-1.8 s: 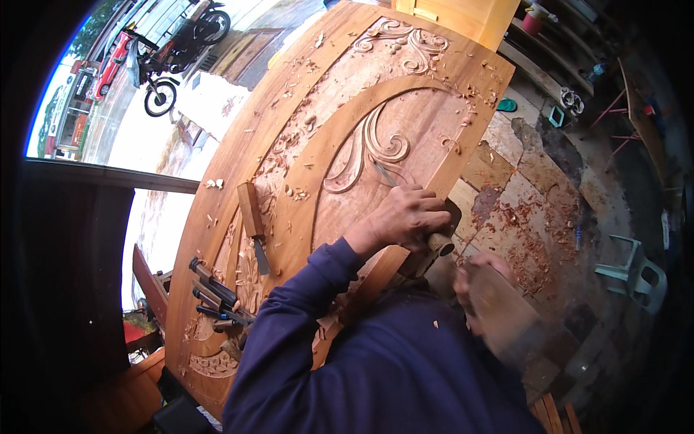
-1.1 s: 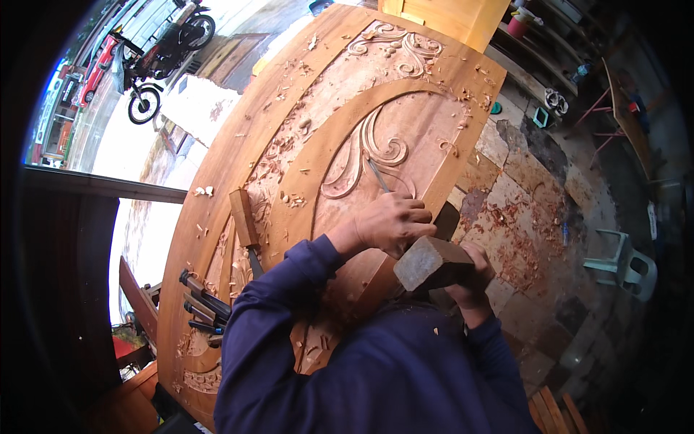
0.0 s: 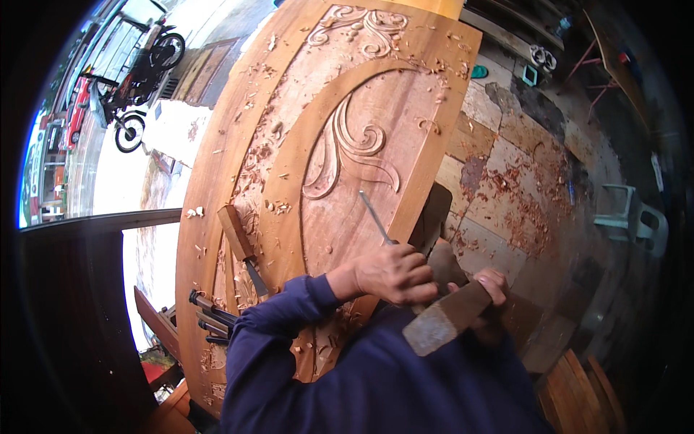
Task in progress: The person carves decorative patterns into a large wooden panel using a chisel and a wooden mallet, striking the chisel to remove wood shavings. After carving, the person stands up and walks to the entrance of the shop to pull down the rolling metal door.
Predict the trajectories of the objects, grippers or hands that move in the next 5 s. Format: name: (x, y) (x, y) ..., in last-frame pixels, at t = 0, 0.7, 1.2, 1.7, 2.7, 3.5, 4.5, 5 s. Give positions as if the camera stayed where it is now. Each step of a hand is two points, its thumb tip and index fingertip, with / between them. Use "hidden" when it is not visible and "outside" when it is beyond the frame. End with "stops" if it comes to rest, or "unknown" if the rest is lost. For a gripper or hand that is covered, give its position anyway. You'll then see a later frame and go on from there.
long narrow chisel with dark round handle: (388, 239) (407, 236) (407, 237) (407, 233) (416, 213) (414, 196) (404, 178) (396, 184)
wooden block mallet: (448, 318) (461, 324) (460, 336) (454, 343) (470, 288) (543, 292) (487, 212) (529, 268)
left hand: (428, 290)/(420, 281) (430, 289)/(434, 280) (428, 284)/(433, 280) (432, 282)/(437, 278) (455, 258)/(458, 246) (465, 228)/(467, 218) (467, 199)/(462, 194) (453, 207)/(452, 200)
right hand: (448, 285)/(480, 280) (455, 320)/(490, 299) (449, 307)/(489, 299) (450, 300)/(482, 303) (467, 281)/(502, 269) (491, 263)/(498, 250) (471, 227)/(483, 205) (459, 251)/(481, 217)

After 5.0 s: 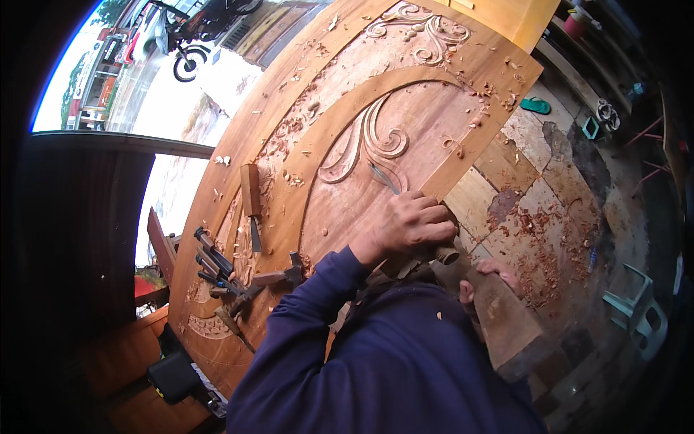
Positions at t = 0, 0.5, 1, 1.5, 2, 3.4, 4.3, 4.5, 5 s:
long narrow chisel with dark round handle: (399, 194) (392, 194) (378, 189) (364, 188) (324, 268) (351, 163) (387, 235) (385, 231) (381, 223)
wooden block mallet: (506, 320) (467, 293) (409, 273) (381, 273) (453, 283) (576, 193) (489, 74) hidden hidden
left hand: (447, 234)/(447, 227) (423, 247)/(427, 239) (397, 247)/(402, 237) (384, 243)/(389, 238) (379, 297)/(380, 291) (353, 162)/(344, 137) (396, 235)/(379, 230) (396, 234)/(379, 232) (394, 222)/(380, 217)
right hand: (446, 277)/(479, 252) (448, 282)/(465, 269) (415, 272)/(447, 263) (406, 268)/(428, 261) (446, 289)/(477, 275) (563, 205)/(571, 200) (501, 92)/(472, 64) unknown

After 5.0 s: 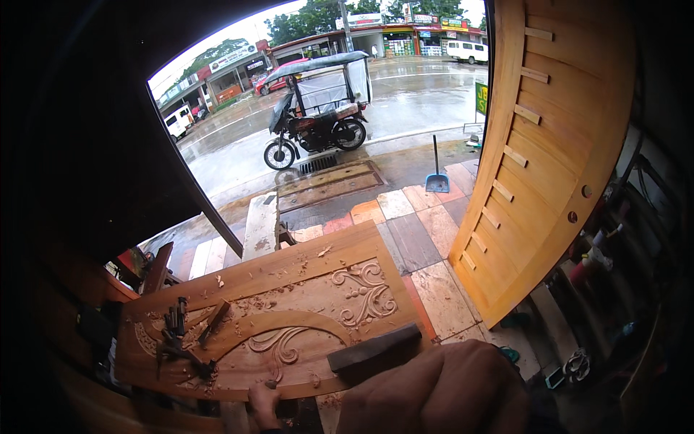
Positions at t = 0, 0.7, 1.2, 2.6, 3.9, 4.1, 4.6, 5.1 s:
long narrow chisel with dark round handle: (270, 385) (276, 393) (268, 372) (316, 325) (309, 317) stops
wooden block mallet: (375, 350) (385, 356) (387, 357) (437, 329) (410, 286) stops
left hand: (276, 390)/(273, 382) (280, 394)/(274, 389) (276, 370)/(269, 357) (355, 327)/(347, 312) (341, 298)/(332, 285) stops
right hand: outside (211, 374)/(221, 373) (388, 369)/(383, 338) (408, 347)/(417, 333) (378, 306)/(391, 284) stops

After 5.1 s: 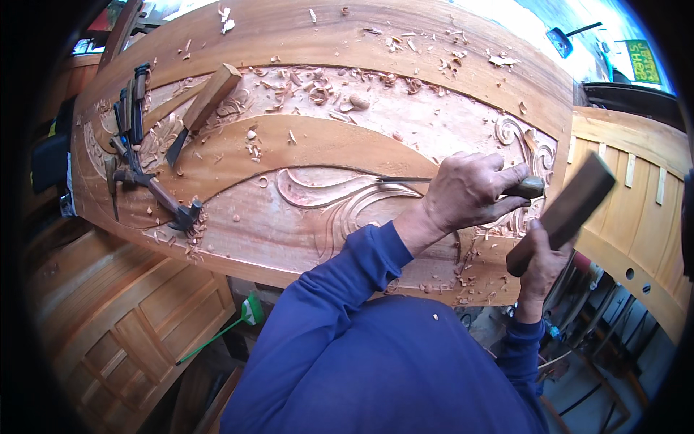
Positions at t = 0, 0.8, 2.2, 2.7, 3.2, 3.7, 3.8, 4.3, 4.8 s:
long narrow chisel with dark round handle: (442, 181) (432, 177) (406, 172) (402, 171) (392, 179) (396, 176) (396, 177) (393, 180) (384, 189)
wooden block mallet: (563, 213) (545, 189) (578, 169) (533, 150) (550, 170) (522, 164) (528, 161) (560, 194) (531, 200)
left hand: (520, 204)/(526, 169) (519, 194)/(521, 157) (502, 171)/(499, 128) (493, 166)/(489, 125) (487, 179)/(485, 138) (479, 170)/(481, 128) (476, 164)/(474, 137) (473, 174)/(469, 156) (468, 188)/(457, 180)
right hand: (535, 223)/(560, 209) (527, 215)/(554, 195) (542, 182)/(564, 164) (517, 189)/(548, 157) (520, 193)/(548, 169) (491, 204)/(527, 167) (499, 202)/(535, 168) (521, 200)/(551, 179) (498, 224)/(534, 200)

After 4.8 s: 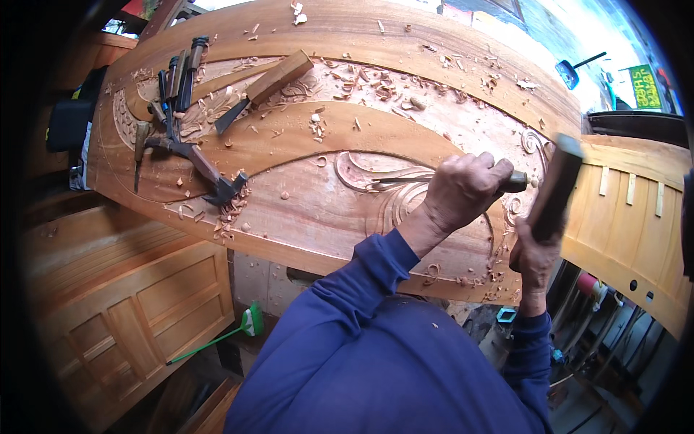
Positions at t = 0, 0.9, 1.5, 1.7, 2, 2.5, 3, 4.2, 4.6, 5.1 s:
long narrow chisel with dark round handle: (434, 180) (411, 204) (402, 214) (398, 215) (388, 214) (370, 220) (354, 221) (309, 197) (211, 228) (315, 209)
wooden block mallet: (551, 197) (507, 268) (482, 281) (491, 317) (473, 329) (422, 310) (375, 362) (277, 278) (359, 307) (380, 331)
left hand: (504, 182)/(497, 173) (487, 244)/(481, 233) (463, 258)/(463, 250) (460, 267)/(457, 257) (445, 276)/(446, 264) (407, 289)/(409, 278) (364, 285)/(370, 281) (273, 250)/(286, 247) (261, 271)/(265, 259) (316, 214)/(322, 187)
right hand: (525, 220)/(553, 199) (471, 280)/(512, 272) (449, 290)/(489, 291) (457, 302)/(490, 307) (440, 313)/(476, 325) (388, 305)/(419, 320) (364, 317)/(381, 328) (275, 279)/(295, 278) (324, 301)/(368, 315) (369, 326)/(388, 322)

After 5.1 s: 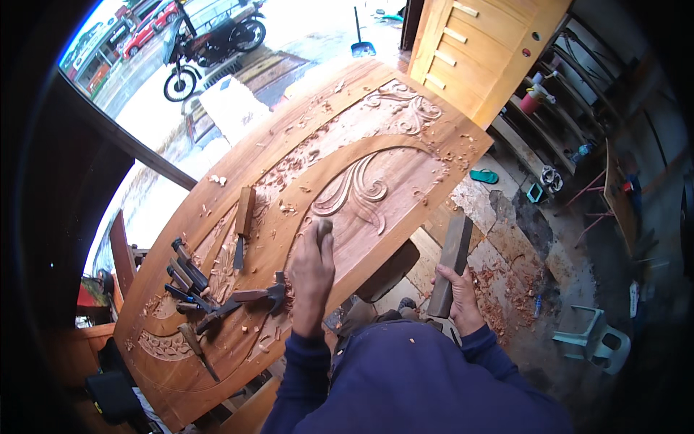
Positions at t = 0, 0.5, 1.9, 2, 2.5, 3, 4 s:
long narrow chisel with dark round handle: (323, 230) (280, 181) stops
wooden block mallet: (451, 264) (499, 317) (546, 189) (533, 177) (417, 116) (377, 93) (380, 92)
left hand: (328, 237)/(316, 224) (339, 169)/(327, 150) (466, 130)/(448, 114) (457, 126)/(438, 110) (444, 200)/(444, 197) (540, 168)/(502, 143) (498, 330)/(475, 312)
right hand: (440, 268)/(450, 258) (494, 314)/(498, 309) (544, 196)/(548, 191) (531, 182)/(536, 177) (431, 132)/(420, 101) (400, 108)/(394, 89) (409, 120)/(412, 91)

